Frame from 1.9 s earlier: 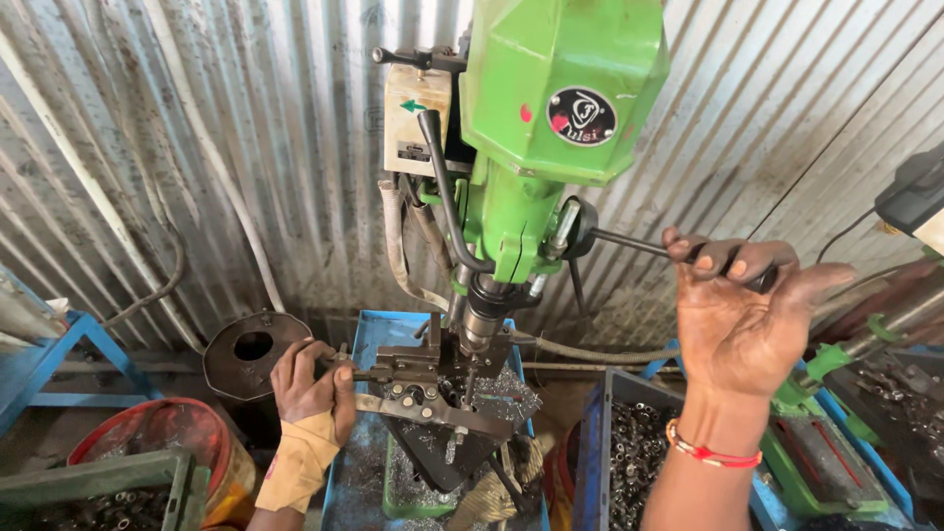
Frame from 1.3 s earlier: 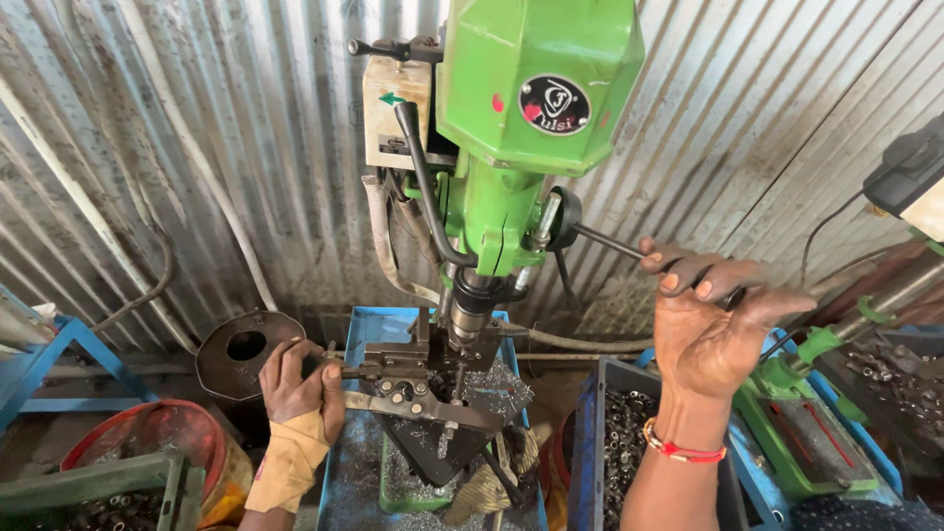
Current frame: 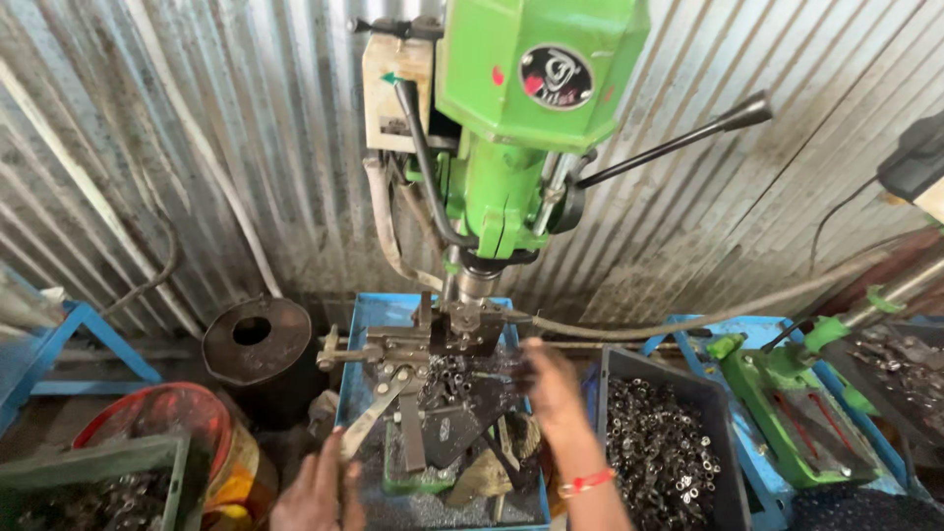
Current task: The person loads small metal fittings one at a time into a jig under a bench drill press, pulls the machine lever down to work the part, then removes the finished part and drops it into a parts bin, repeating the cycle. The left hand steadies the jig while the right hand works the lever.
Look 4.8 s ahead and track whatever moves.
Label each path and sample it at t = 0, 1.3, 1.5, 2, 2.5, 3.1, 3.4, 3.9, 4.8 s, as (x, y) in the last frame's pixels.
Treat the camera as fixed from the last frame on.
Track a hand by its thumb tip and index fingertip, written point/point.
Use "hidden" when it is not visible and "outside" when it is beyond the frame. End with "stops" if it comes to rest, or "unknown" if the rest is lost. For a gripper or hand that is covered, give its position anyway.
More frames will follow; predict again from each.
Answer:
black drill press feed lever: (664, 148) (664, 148) (664, 148) (664, 148) (664, 148) (643, 146) (640, 217) (641, 233) (627, 262)
steel toggle clamp handle: (367, 419) (364, 431) (365, 427) (364, 417) (376, 385) (365, 379) stops
small dark metal fitting: hidden (485, 389) (476, 394) (477, 342) hidden hidden hidden hidden hidden
left hand: (344, 458)/(332, 419) (360, 469)/(344, 432) (358, 469)/(342, 432) (347, 456)/(335, 420) (350, 368)/(348, 341) (342, 346)/(342, 344) stops
right hand: (531, 342)/(522, 345) (481, 391)/(484, 369) (472, 404)/(476, 388) (472, 349)/(475, 335) (543, 304)/(553, 305) (856, 35)/(764, 94) (825, 222)/(734, 254) (796, 264)/(712, 280) (755, 318)/(678, 321)

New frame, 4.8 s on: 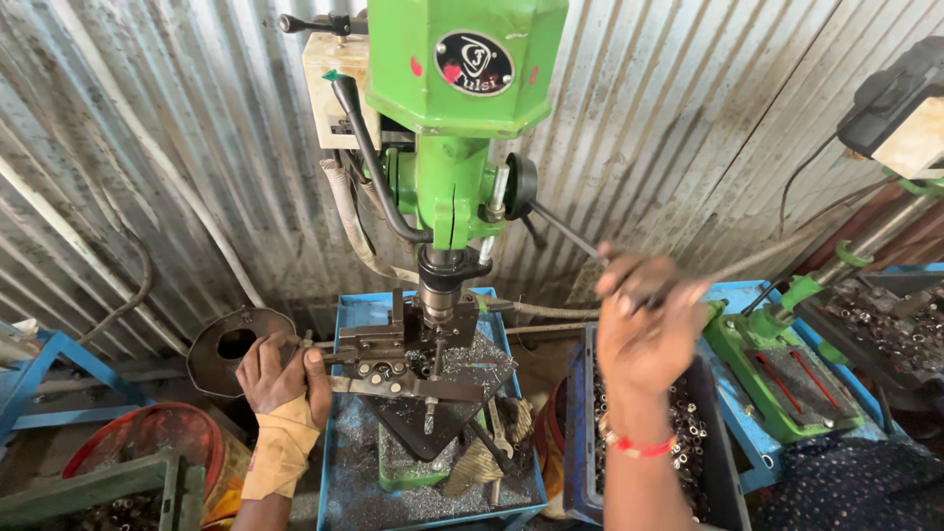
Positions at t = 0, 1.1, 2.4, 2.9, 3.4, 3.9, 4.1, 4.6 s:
black drill press feed lever: (578, 240) (617, 123) (617, 123) (617, 123) (589, 184) (585, 206) (585, 212) (582, 220)
steel toggle clamp handle: (342, 383) (350, 421) (344, 407) (346, 385) stops
left hand: (316, 352)/(310, 344) (346, 462)/(329, 432) (321, 410)/(302, 375) (323, 346)/(315, 348) stops
right hand: (710, 285)/(636, 296) (387, 344)/(397, 316) (454, 338)/(454, 337) (584, 142)/(546, 149) (777, 143)/(696, 190) (752, 220)/(688, 240) (744, 234)/(687, 252) (744, 262)/(679, 278)

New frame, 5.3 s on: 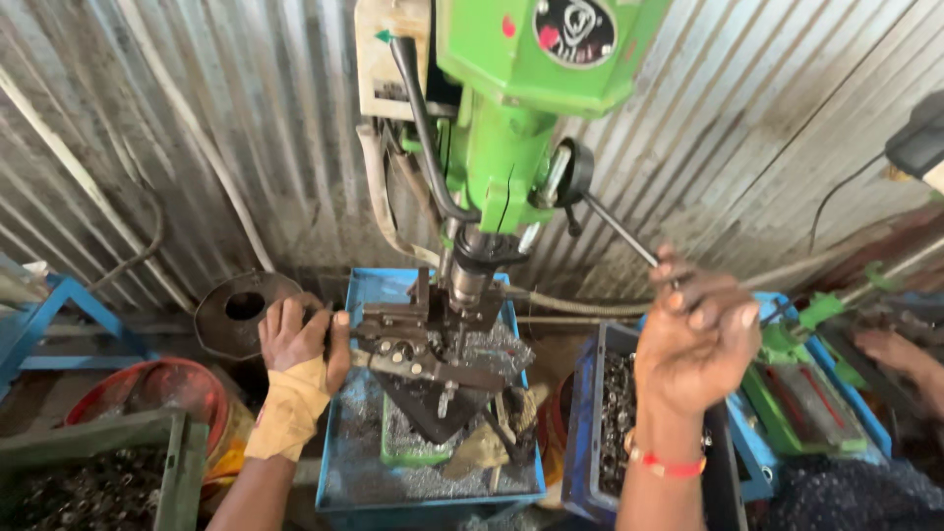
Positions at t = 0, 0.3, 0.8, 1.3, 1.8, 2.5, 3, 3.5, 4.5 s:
black drill press feed lever: (627, 236) (677, 120) (677, 120) (677, 120) (677, 120) (677, 120) (669, 186) (660, 188) (648, 211)
steel toggle clamp handle: (361, 358) (363, 387) (372, 397) (366, 408) (364, 407) (358, 387) (360, 359) stops
small dark metal fitting: hidden hidden hidden hidden (456, 360) (490, 327) hidden hidden hidden
left hand: (344, 319)/(335, 320) (338, 415)/(325, 373) (361, 443)/(345, 406) (359, 445)/(345, 410) (357, 446)/(344, 411) (321, 387)/(312, 360) (351, 321)/(333, 323) stops
right hand: (775, 305)/(706, 313) (652, 270)/(641, 267) (510, 317)/(512, 316) (493, 335)/(502, 321) (442, 362)/(454, 351) (483, 326)/(497, 313) (693, 35)/(620, 39) (864, 203)/(762, 231) (805, 276)/(734, 284)

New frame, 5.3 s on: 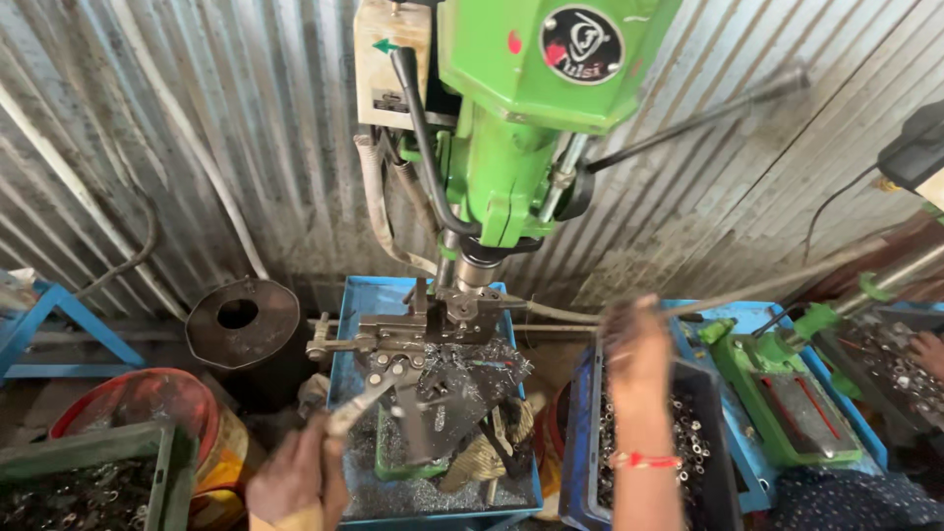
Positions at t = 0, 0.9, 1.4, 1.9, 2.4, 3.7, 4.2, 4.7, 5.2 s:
black drill press feed lever: (686, 125) (686, 125) (686, 125) (686, 125) (686, 125) (656, 219) (661, 236) (650, 261) (688, 126)
steel toggle clamp handle: (358, 406) (363, 417) (363, 415) (360, 408) (356, 397) (347, 373) (340, 377) (343, 376) (354, 411)
small dark metal fitting: hidden hidden (475, 382) (466, 337) (464, 333) hidden hidden hidden hidden
left hand: (340, 444)/(326, 409) (359, 455)/(345, 420) (356, 452)/(340, 417) (342, 444)/(331, 413) (329, 409)/(314, 382) (328, 334)/(321, 333) (323, 337)/(317, 337) (329, 336)/(322, 334) (339, 454)/(322, 419)
right hand: (649, 293)/(629, 295) (491, 328)/(503, 315) (469, 365)/(469, 361) (465, 353)/(469, 339) (464, 343)/(478, 324) (831, 257)/(743, 270) (789, 294)/(715, 304) (761, 333)/(699, 337) (554, 315)/(541, 317)

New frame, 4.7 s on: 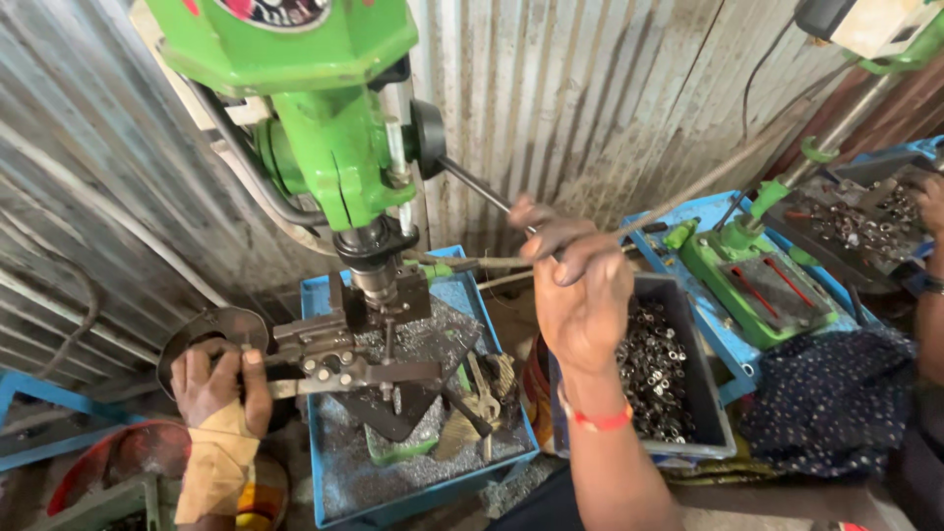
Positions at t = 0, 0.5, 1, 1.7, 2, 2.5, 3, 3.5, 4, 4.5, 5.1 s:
black drill press feed lever: (491, 198) (508, 36) stops
steel toggle clamp handle: (283, 388) (309, 417) (303, 429) (306, 427) (310, 421) (312, 417) (310, 425) stops
small dark metal fitting: hidden hidden (431, 313) (394, 301) hidden hidden hidden hidden hidden hidden hidden
small dark metal fitting: hidden hidden hidden hidden hidden hidden hidden hidden hidden (416, 335) (447, 327)
left hand: (255, 354)/(248, 354) (303, 462)/(278, 434) (306, 466)/(281, 439) (310, 464)/(285, 442) stops
right hand: (620, 243)/(568, 263) (485, 268)/(474, 273) (419, 327)/(423, 313) (420, 347)/(395, 306) (431, 327)/(440, 310) (358, 362)/(366, 332) (397, 307)/(393, 311) (397, 303)/(393, 304) (408, 337)/(414, 320) (405, 339)/(414, 318) (429, 331)/(430, 326)

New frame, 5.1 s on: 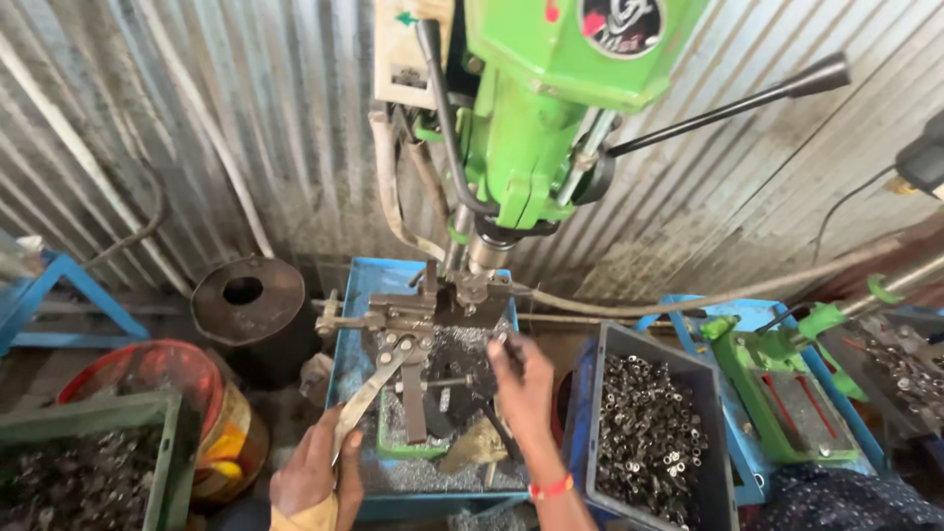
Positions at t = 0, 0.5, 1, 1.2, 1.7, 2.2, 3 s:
black drill press feed lever: (715, 114) (715, 114) (715, 128) (701, 67) (689, 197) (684, 214) (677, 198)
steel toggle clamp handle: (361, 398) (360, 381) (359, 348) (364, 346) (362, 347) (365, 351) (368, 353)
left hand: (357, 434)/(338, 403) (335, 386)/(324, 356) (359, 304)/(345, 309) (361, 297)/(344, 310) (359, 296)/(342, 310) (358, 298)/(341, 308) (351, 314)/(338, 298)
right hand: (490, 345)/(490, 340) (505, 304)/(507, 305) (687, 33)/(628, 31) outside (914, 220)/(802, 250) (885, 265)/(776, 288) (795, 298)/(747, 281)

